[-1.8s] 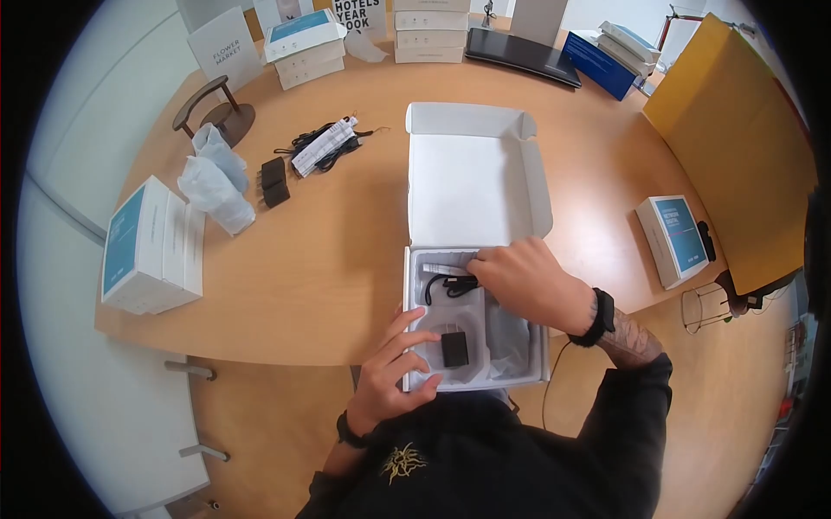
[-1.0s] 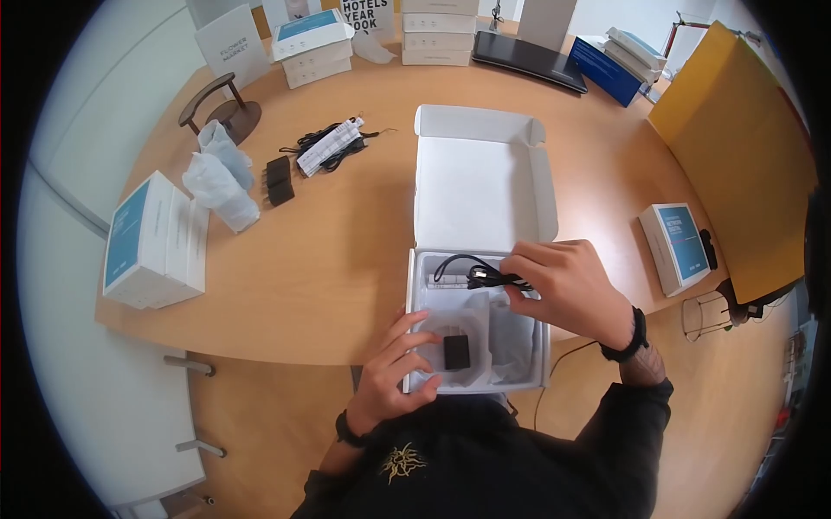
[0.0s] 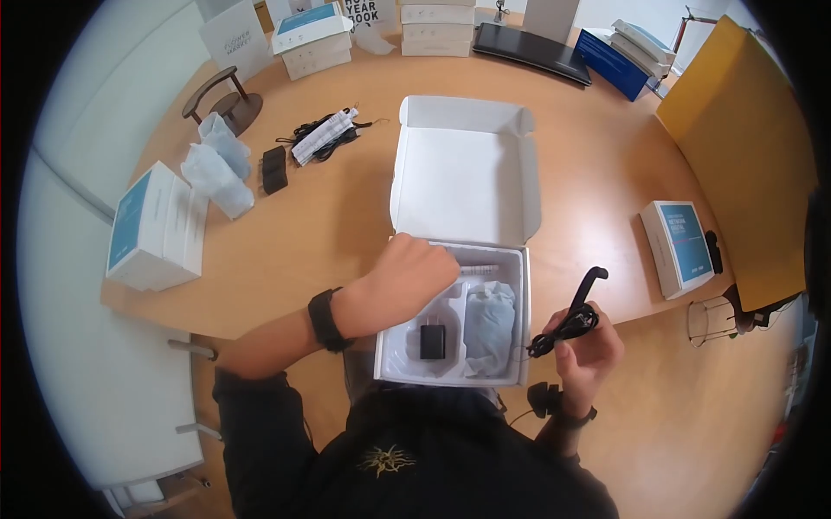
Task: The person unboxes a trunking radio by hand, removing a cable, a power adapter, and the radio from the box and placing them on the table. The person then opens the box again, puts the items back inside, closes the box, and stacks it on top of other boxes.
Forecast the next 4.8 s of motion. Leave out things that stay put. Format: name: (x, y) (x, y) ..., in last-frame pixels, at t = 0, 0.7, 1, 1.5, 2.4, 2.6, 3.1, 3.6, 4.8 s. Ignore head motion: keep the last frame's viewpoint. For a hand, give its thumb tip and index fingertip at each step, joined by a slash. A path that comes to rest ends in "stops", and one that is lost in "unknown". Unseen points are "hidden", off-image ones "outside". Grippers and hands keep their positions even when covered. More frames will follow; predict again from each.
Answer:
coiled black cable: (569, 326) (517, 327) (519, 337) (507, 332) (512, 313) (510, 312) (436, 247) (341, 127) (337, 153)
thin item in a white plastic sleeve: (467, 270) (524, 290) (521, 307) (495, 305) (493, 319) (490, 321) (409, 256) (336, 123) (332, 152)
left hand: (437, 274)/(426, 275) (487, 328)/(481, 322) (476, 323)/(474, 311) (498, 317)/(501, 311) (499, 342)/(483, 320) (491, 343)/(476, 330) (430, 282)/(400, 274) (339, 137)/(318, 139) (418, 346)/(422, 331)
right hand: (549, 343)/(564, 323) (499, 348)/(508, 320) (504, 359)/(513, 329) (501, 355)/(497, 321) (503, 338)/(507, 317) (505, 336)/(508, 310) (552, 325)/(572, 276) (566, 289)/(574, 263) (561, 294)/(560, 278)

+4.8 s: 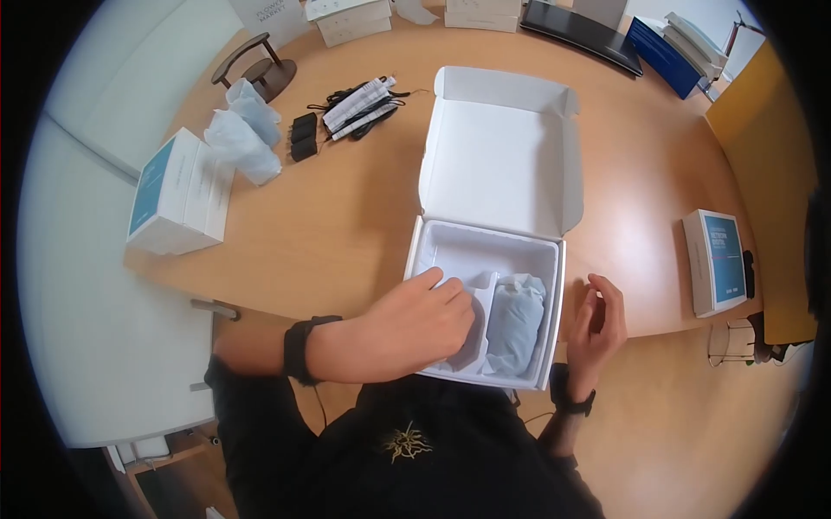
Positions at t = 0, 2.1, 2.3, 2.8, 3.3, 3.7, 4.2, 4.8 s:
radio wrapped in a pale plastic bag: (515, 324) (515, 324) (515, 324) (515, 324) (521, 331) (520, 332) (521, 333) (526, 348)
left hand: (436, 335)/(443, 320) (312, 166)/(287, 153) (312, 170)/(288, 153) (368, 204)/(349, 185) (501, 365)/(523, 289) (500, 359)/(512, 295) (500, 357)/(529, 292) (498, 377)/(544, 324)

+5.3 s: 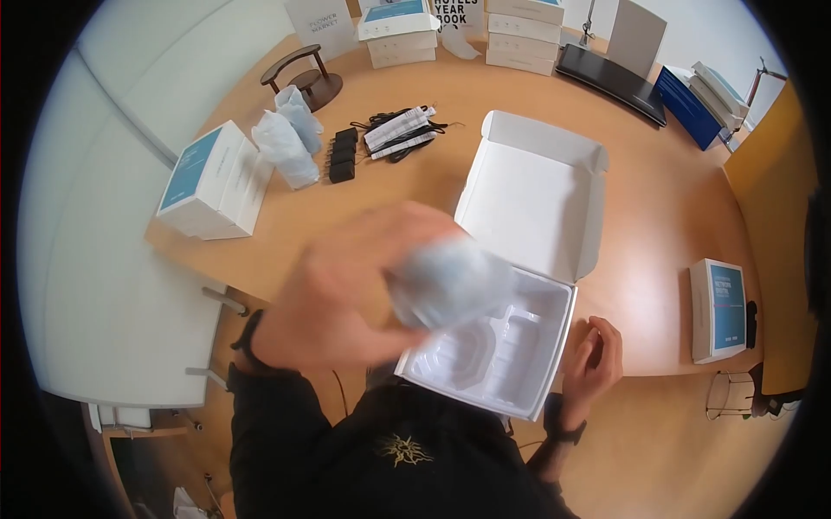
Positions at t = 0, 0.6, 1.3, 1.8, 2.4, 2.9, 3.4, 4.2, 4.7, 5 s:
white and teal radio box: (493, 330) (493, 330) (493, 330) (493, 330) (493, 330) (494, 322) (500, 329) (503, 325) (506, 335) (513, 336)
radio wrapped in a pale plastic bag: (448, 283) (294, 190) (294, 179) (294, 170) stops
left hand: (431, 321)/(454, 240) (295, 207)/(286, 167) (296, 195)/(273, 162) (296, 186)/(272, 153) (295, 192)/(264, 152) (423, 401)/(457, 339) (417, 381)/(441, 344) (420, 385)/(450, 344) (423, 383)/(422, 303) (434, 378)/(437, 281)

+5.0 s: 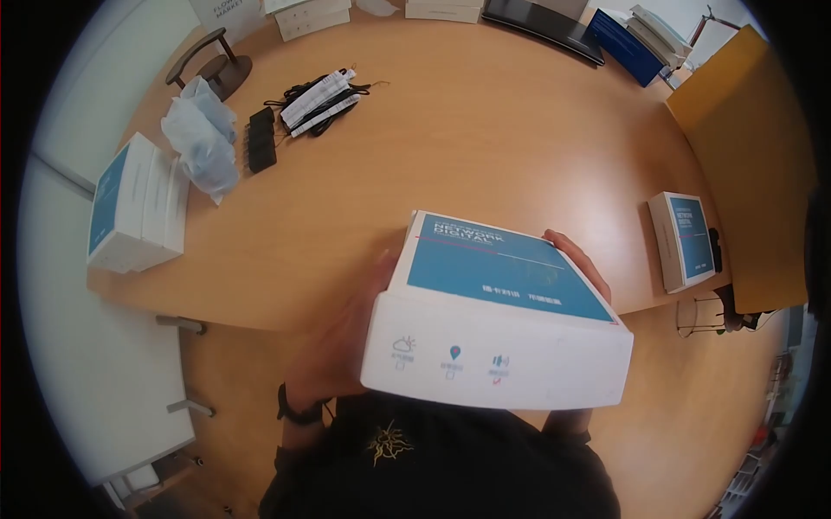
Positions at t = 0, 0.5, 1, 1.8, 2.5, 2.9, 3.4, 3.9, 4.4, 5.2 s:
white and teal radio box: (486, 301) (474, 304) (472, 304) (470, 295) (469, 295) (470, 295) (472, 285) (470, 289) (473, 282) (480, 277)
left hand: (414, 365)/(394, 262) (408, 362)/(407, 274) (382, 380)/(409, 322) (372, 384)/(381, 360) (381, 369)/(382, 354) (377, 372)/(382, 354) (368, 360)/(382, 342) (368, 390)/(377, 361) (393, 383)/(391, 351) (381, 360)/(396, 342)
right hand: (566, 282)/(552, 239) (551, 298)/(545, 248) (545, 297)/(541, 251) (547, 290)/(544, 247) (545, 287)/(544, 246) (545, 289)/(545, 246) (546, 286)/(548, 243) (545, 374)/(563, 335) (517, 386)/(539, 356) (518, 382)/(543, 364)

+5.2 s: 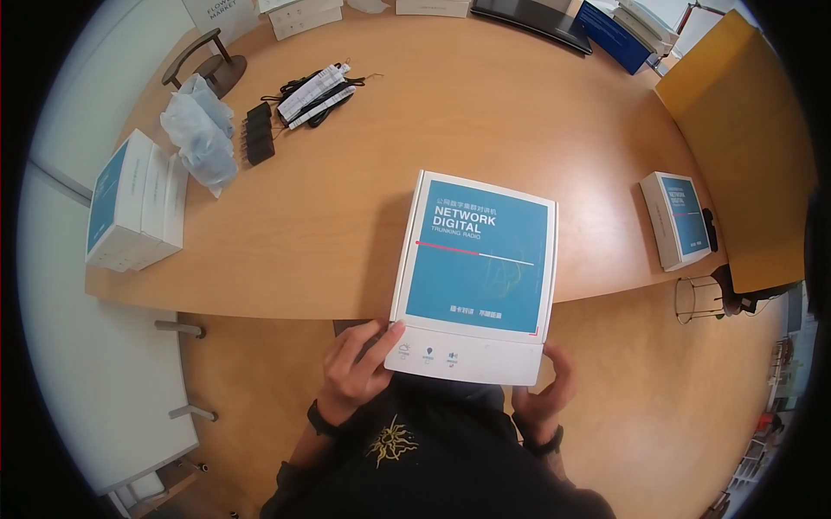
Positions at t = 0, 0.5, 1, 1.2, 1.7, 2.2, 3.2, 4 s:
white and teal radio box: (478, 262) (478, 257) (477, 248) (474, 244) (473, 240) (473, 237) (472, 259) (474, 255)
left hand: (384, 344)/(398, 322) (391, 346)/(405, 322) (391, 339)/(404, 316) (394, 334)/(406, 314) (406, 331)/(407, 308) (412, 330)/(408, 309) (398, 352)/(400, 332) (407, 368)/(364, 300)
right hand: (521, 363)/(545, 342) (521, 356)/(533, 341) (530, 340)/(542, 323) (529, 335)/(541, 319) (528, 330)/(535, 318) (536, 319)/(544, 304) (520, 341)/(545, 311) (542, 348)/(566, 304)

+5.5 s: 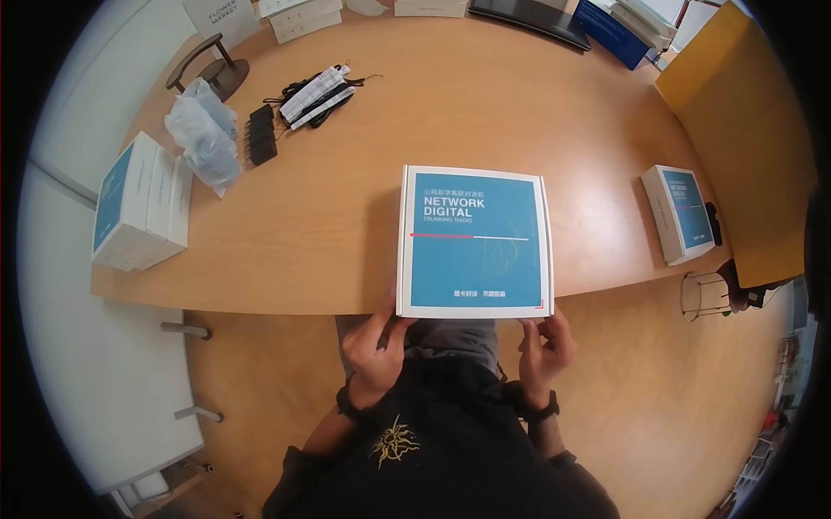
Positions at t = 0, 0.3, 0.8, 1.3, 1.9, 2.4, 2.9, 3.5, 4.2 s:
white and teal radio box: (476, 241) (473, 241) (464, 252) (457, 245) (381, 270) (307, 281) (63, 222) (100, 183) (115, 177)
left hand: (409, 315)/(393, 288) (404, 315)/(390, 289) (406, 347)/(370, 323) (455, 318)/(478, 262) (381, 339)/(383, 297) (305, 341)/(302, 310) (90, 285)/(57, 254) (111, 253)/(86, 205) (208, 283)/(185, 265)
right hand: (522, 319)/(542, 296) (522, 321)/(543, 300) (504, 327)/(536, 297) (498, 328)/(527, 295) (519, 328)/(532, 301) (541, 276)/(544, 253) (543, 275)/(542, 257) (547, 275)/(543, 260) (616, 273)/(646, 247)

